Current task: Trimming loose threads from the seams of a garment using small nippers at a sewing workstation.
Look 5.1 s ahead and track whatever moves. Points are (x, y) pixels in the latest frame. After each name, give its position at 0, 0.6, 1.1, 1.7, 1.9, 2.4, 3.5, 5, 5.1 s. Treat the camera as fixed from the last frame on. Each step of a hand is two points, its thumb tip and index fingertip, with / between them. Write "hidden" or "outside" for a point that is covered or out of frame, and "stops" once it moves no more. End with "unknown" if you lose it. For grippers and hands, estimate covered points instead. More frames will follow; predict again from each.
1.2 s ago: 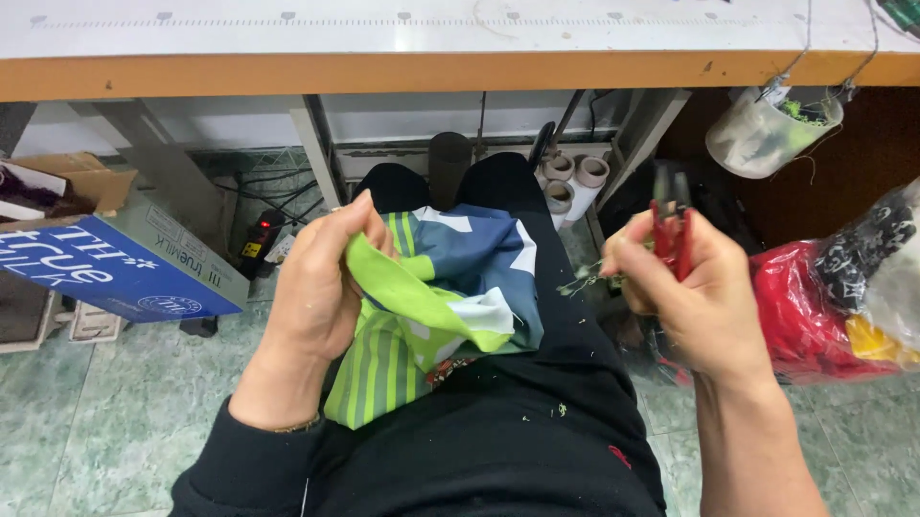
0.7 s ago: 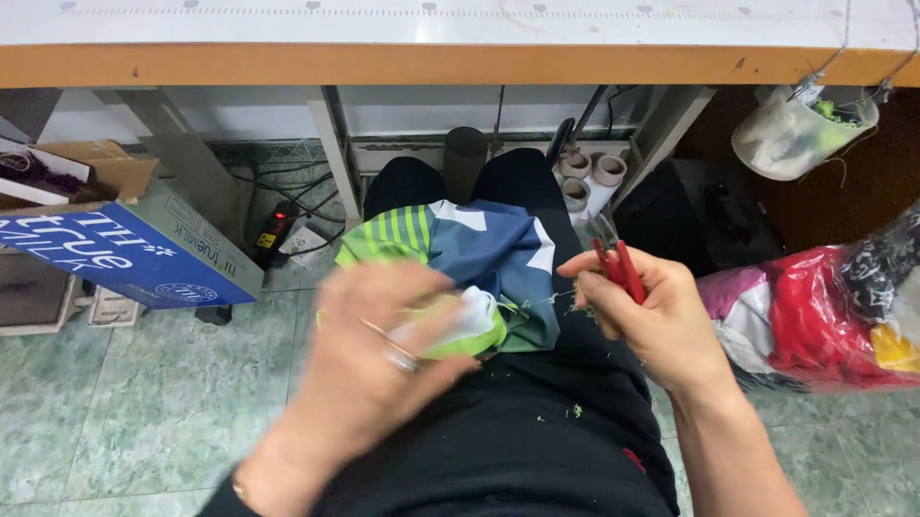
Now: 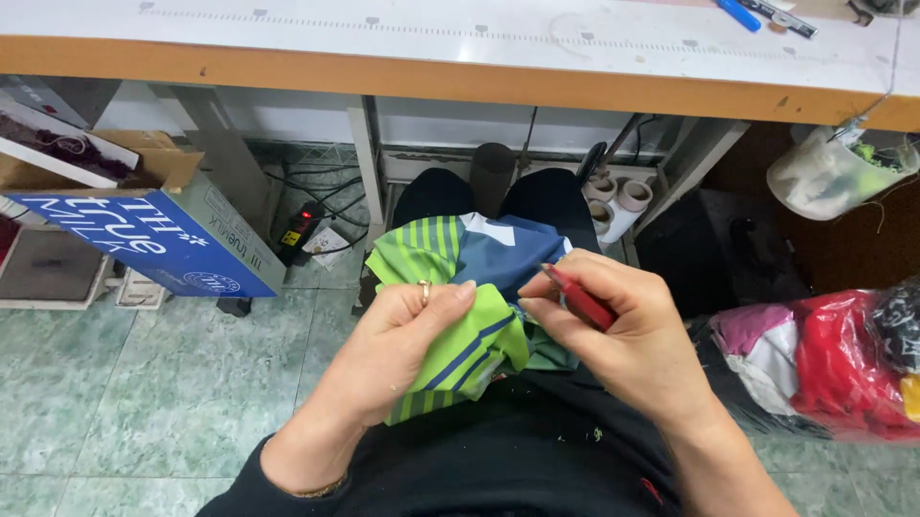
red thread nippers: (578, 297) (558, 288) (526, 333) (707, 207) (691, 210) (510, 358) (615, 278) (609, 296) (557, 318)
left hand: (473, 288)/(454, 347) (476, 295)/(436, 347) (484, 290)/(453, 349) (465, 299)/(411, 346) (429, 298)/(431, 346) (452, 306)/(406, 342) (444, 338)/(455, 336) (477, 332)/(470, 349) (485, 335)/(479, 347)
right hand: (527, 301)/(527, 305) (531, 291)/(542, 306) (517, 321)/(504, 309) (648, 227)/(645, 236) (640, 247)/(653, 252) (495, 357)/(492, 356) (580, 293)/(562, 291) (563, 316)/(573, 321) (525, 338)/(524, 327)

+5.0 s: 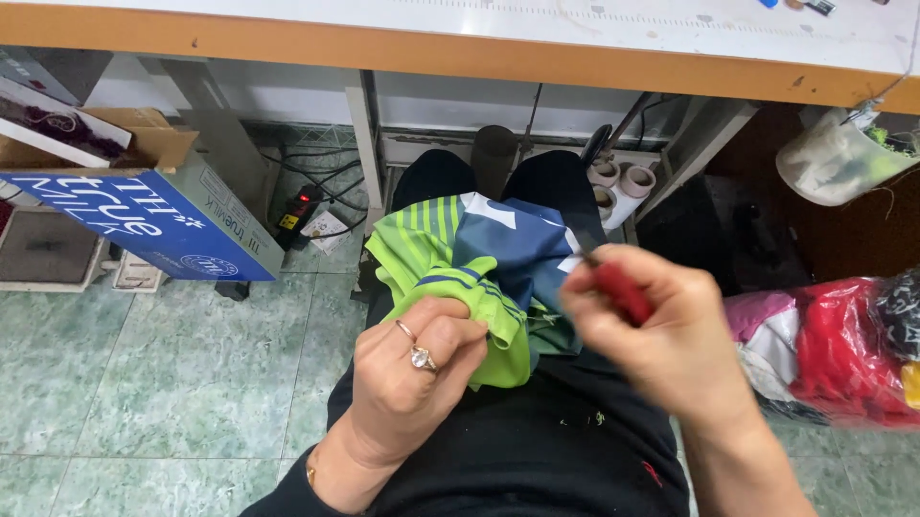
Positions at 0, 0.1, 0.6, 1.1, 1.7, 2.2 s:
red thread nippers: (615, 283) (562, 305) (546, 295) (519, 304) (546, 306) (519, 313)
left hand: (480, 318)/(472, 336) (488, 322)/(482, 334) (490, 324)/(488, 334) (478, 325)/(488, 327) stops
right hand: (568, 303)/(578, 308) (528, 325)/(528, 314) (540, 324)/(535, 318) (509, 316)/(526, 330) (526, 323)/(523, 321) (530, 336)/(517, 320)

